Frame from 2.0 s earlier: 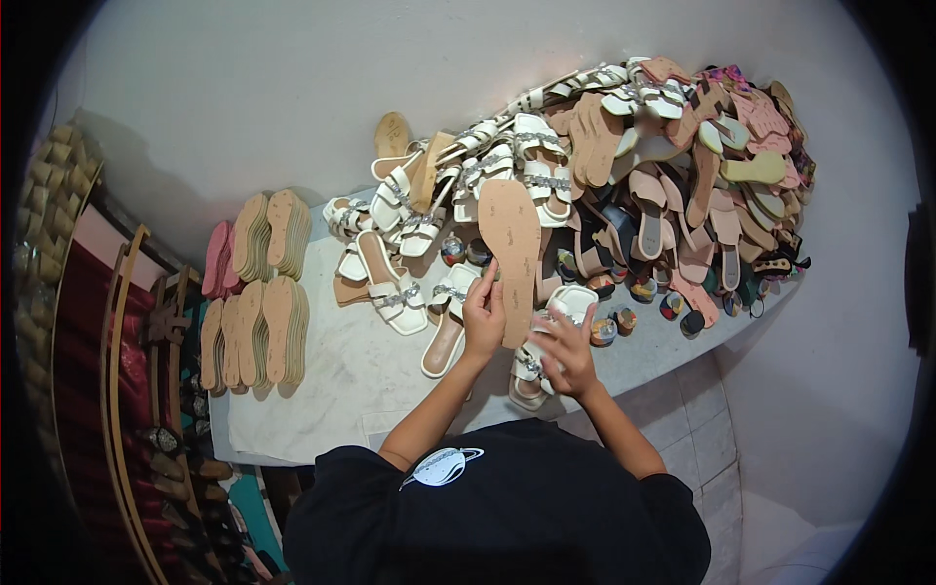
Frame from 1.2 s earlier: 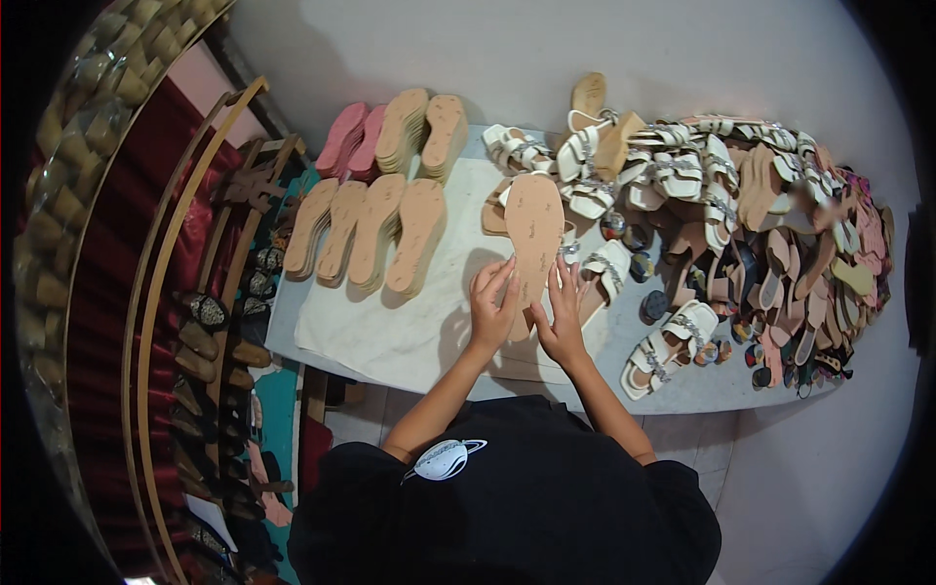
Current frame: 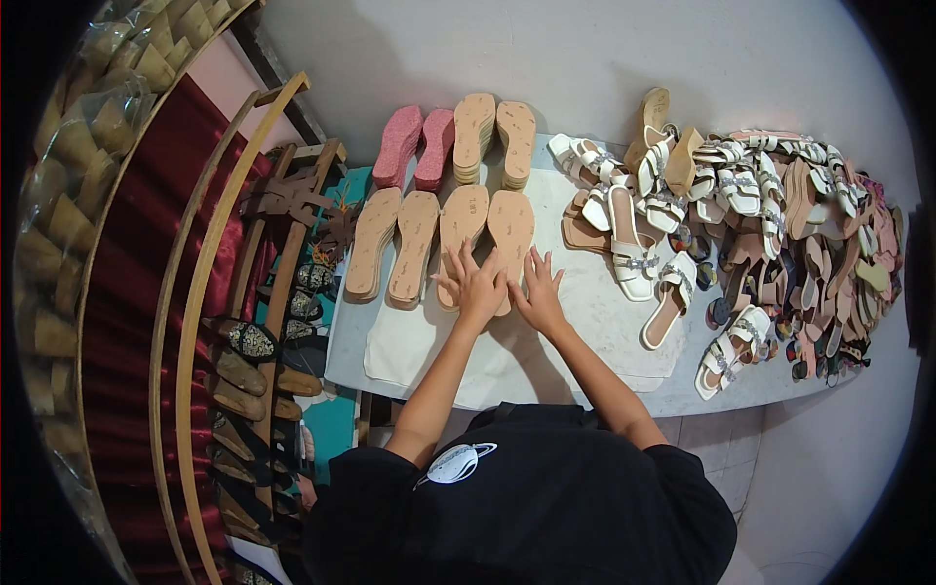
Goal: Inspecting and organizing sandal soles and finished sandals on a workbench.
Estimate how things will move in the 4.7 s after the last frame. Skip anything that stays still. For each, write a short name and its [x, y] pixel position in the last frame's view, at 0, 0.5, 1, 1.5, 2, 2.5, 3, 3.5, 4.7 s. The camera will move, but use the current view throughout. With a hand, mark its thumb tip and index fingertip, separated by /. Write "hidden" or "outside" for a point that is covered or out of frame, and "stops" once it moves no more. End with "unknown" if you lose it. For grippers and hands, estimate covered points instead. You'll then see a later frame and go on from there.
tan sandal sole: [801, 195] [801, 195] [801, 195] [801, 195] [801, 195] [801, 195] [809, 215] [791, 277] [775, 324]
left hand: [503, 275]/[495, 253] [502, 273]/[490, 249] [582, 284]/[576, 257] [702, 284]/[704, 256] [766, 282]/[772, 256] [769, 249]/[774, 229] [780, 249]/[780, 227] [778, 277]/[773, 250] [758, 321]/[756, 294]
right hand: [509, 286]/[527, 257] [510, 285]/[527, 257] [597, 289]/[603, 269] [702, 290]/[710, 270] [772, 282]/[780, 265] [774, 243]/[779, 224] [779, 267]/[782, 255] [737, 350]/[741, 334] [796, 328]/[797, 292]

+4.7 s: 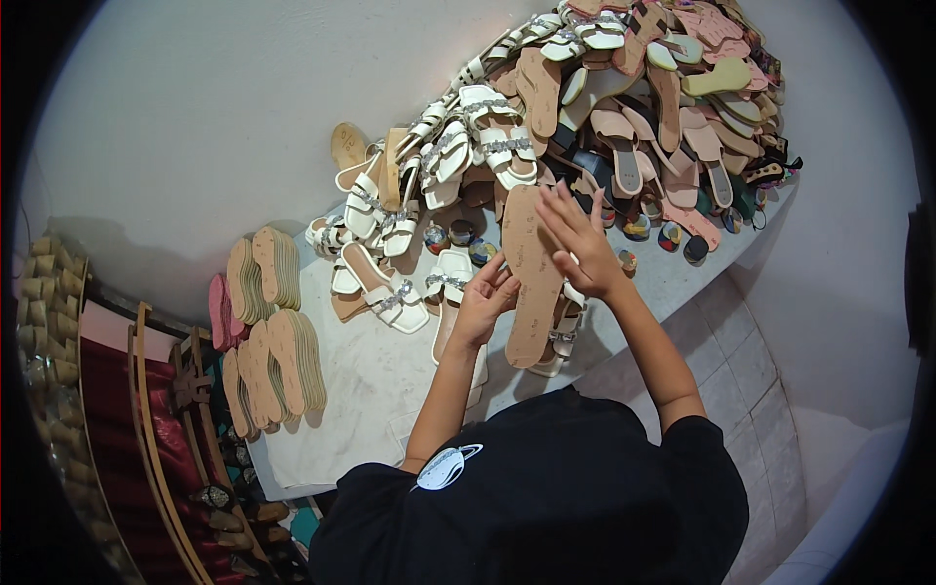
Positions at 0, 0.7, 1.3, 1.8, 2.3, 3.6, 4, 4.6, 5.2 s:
tan sandal sole: [532, 271] [500, 251] [416, 287] [316, 352] [279, 365] [287, 355] stops
left hand: [517, 280]/[509, 246] [486, 255]/[477, 233] [406, 295]/[399, 276] [311, 356]/[305, 341] [279, 365]/[276, 354] [293, 356]/[280, 342] [344, 342]/[337, 322] [510, 248]/[508, 225] [529, 182]/[522, 160]
right hand: [554, 260]/[536, 213] [532, 360]/[510, 314] [474, 337]/[462, 303] [357, 371]/[346, 338] [309, 377]/[303, 350] [314, 367]/[317, 339] [362, 345]/[358, 331] [520, 248]/[520, 232] [538, 151]/[533, 131]

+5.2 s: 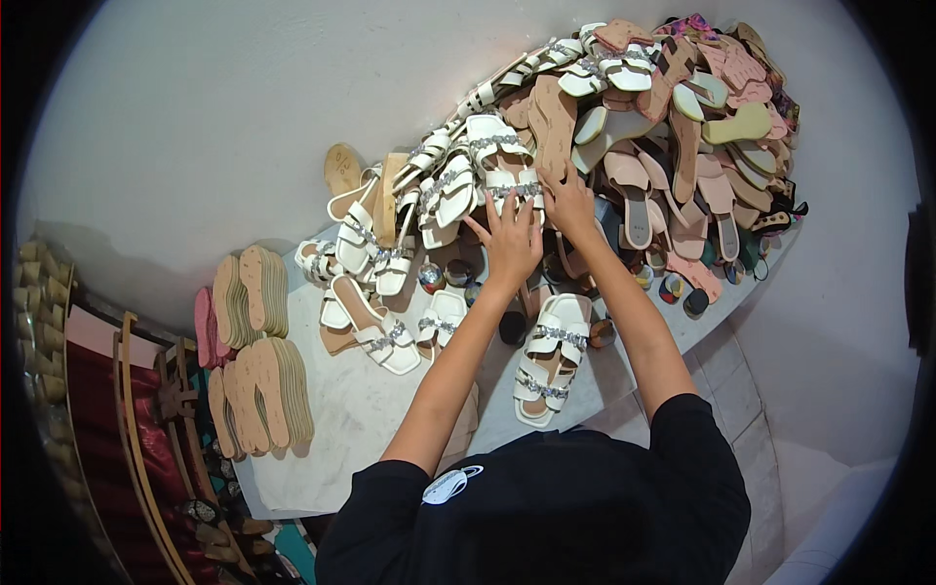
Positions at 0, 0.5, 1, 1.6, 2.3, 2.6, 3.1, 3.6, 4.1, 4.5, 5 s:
tan sandal sole: [553, 126] [557, 122] [539, 234] [511, 285] [518, 317] [521, 306] [512, 296] [491, 305] [382, 341] [314, 390] [257, 387]
left hand: [535, 229]/[530, 204] [541, 247]/[533, 220] [507, 248]/[505, 231] [486, 281]/[493, 262] [495, 301]/[504, 284] [493, 297]/[500, 279] [488, 283]/[495, 269] [466, 294]/[474, 277] [361, 330]/[370, 316] [301, 378]/[306, 361] [270, 415]/[276, 398]
right hand: [547, 192]/[543, 170] [543, 172]/[543, 157] [528, 341]/[524, 324] [515, 389]/[510, 357] [505, 295]/[503, 245] [548, 290]/[514, 288] [511, 368]/[507, 305] [486, 377]/[482, 310] [455, 460]/[430, 449] [353, 424]/[359, 376] [287, 415]/[295, 373]

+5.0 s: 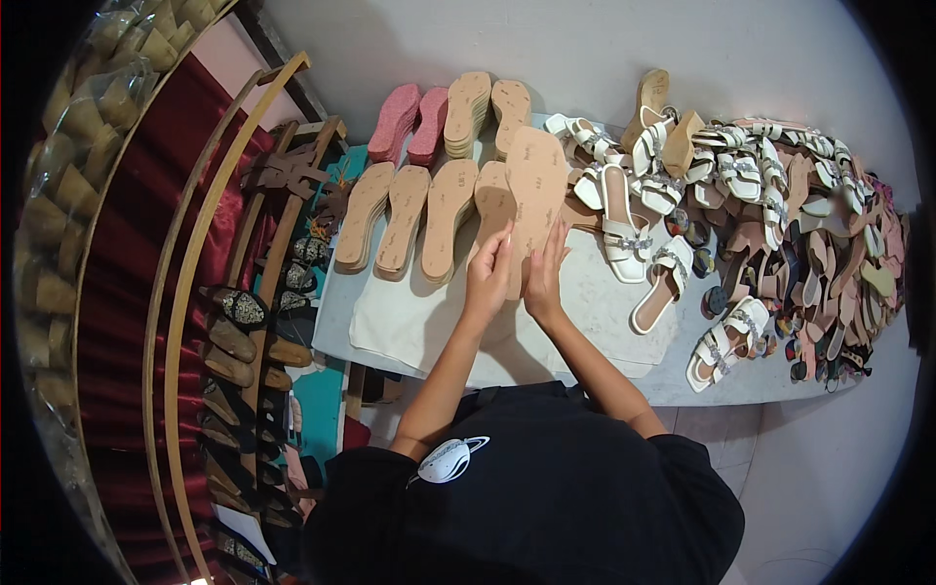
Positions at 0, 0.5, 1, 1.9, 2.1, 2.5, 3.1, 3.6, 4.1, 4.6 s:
tan sandal sole: [532, 202] [496, 201] [493, 208] stops
tan sandal sole: [799, 183] [799, 183] [799, 183] [799, 183] [799, 183] [799, 183] [799, 183] [799, 183] [817, 226] [790, 271]
left hand: [506, 240]/[514, 228] [466, 227]/[481, 217] [470, 235]/[480, 222] [480, 240]/[477, 224] [526, 247]/[524, 226] [668, 280]/[674, 256] [769, 278]/[776, 260] [766, 262]/[773, 243] [766, 249]/[767, 229] [782, 261]/[780, 251]
right hand: [533, 251]/[558, 217] [502, 236]/[524, 213] [496, 241]/[519, 219] [506, 244]/[526, 219] [551, 258]/[559, 232] [684, 288]/[698, 268] [773, 286]/[781, 273] [769, 233]/[774, 212] [808, 267]/[814, 253] [750, 336]/[759, 323]

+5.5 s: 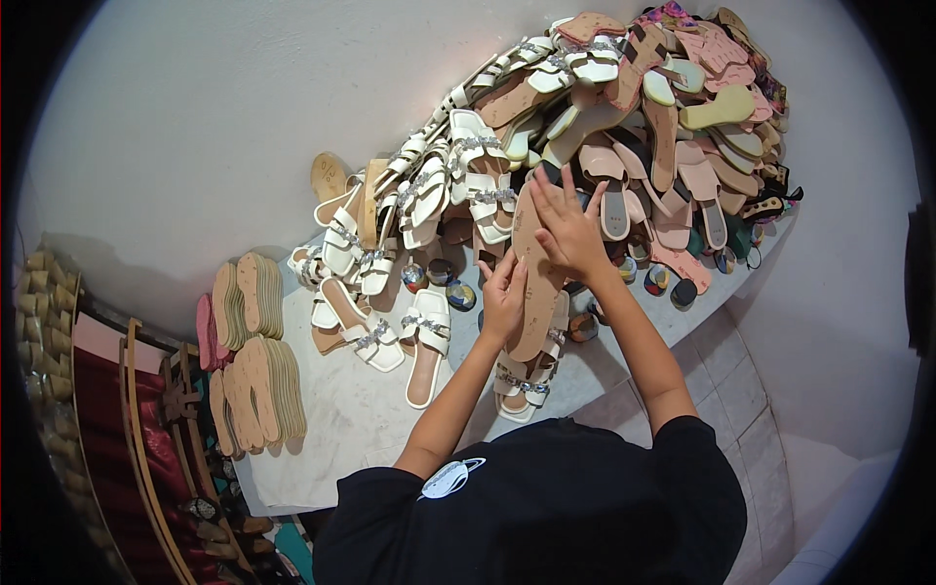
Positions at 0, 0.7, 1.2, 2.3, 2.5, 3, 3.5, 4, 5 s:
tan sandal sole: [535, 265] [534, 271] [536, 266] [515, 263] [495, 273] [436, 314] [305, 369] [249, 402] [254, 390]
left hand: [523, 267]/[519, 243] [518, 265]/[517, 246] [517, 259]/[518, 242] [479, 235]/[502, 239] [450, 243]/[478, 245] [405, 307]/[426, 295] [345, 403]/[331, 381] [277, 422]/[268, 409] [265, 386]/[250, 375]
right hand: [532, 231]/[533, 181] [542, 261]/[543, 204] [582, 305]/[546, 291] [527, 398]/[509, 361] [536, 405]/[527, 402] [468, 339]/[475, 307] [343, 381]/[347, 350] [281, 408]/[280, 378] [288, 380]/[291, 354]

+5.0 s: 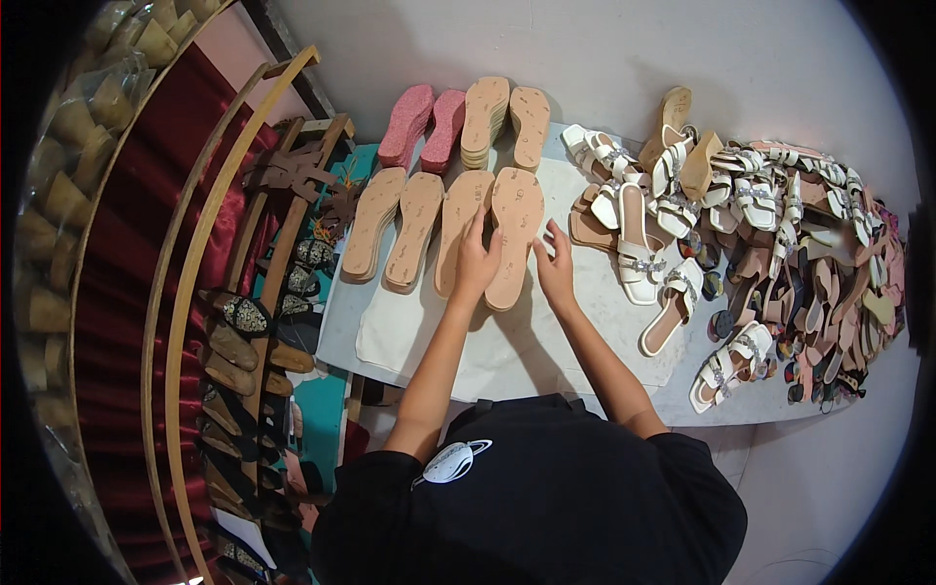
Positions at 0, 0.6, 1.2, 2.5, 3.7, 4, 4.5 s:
tan sandal sole: [512, 233] [513, 232] [514, 232] [573, 249] stops
tan sandal sole: [828, 248] [828, 248] [828, 248] [828, 248] [835, 265] [805, 304] [781, 340]
left hand: [500, 231]/[480, 206] [505, 217]/[488, 192] [505, 209]/[487, 185] [793, 307]/[800, 297] [858, 245]/[856, 234] [823, 266]/[823, 265] [796, 305]/[798, 306]
right hand: [532, 244]/[550, 220] [535, 223]/[542, 205] [541, 224]/[549, 208] [790, 316]/[790, 307] [840, 296]/[849, 284] [817, 323]/[830, 308] [803, 315]/[821, 285]

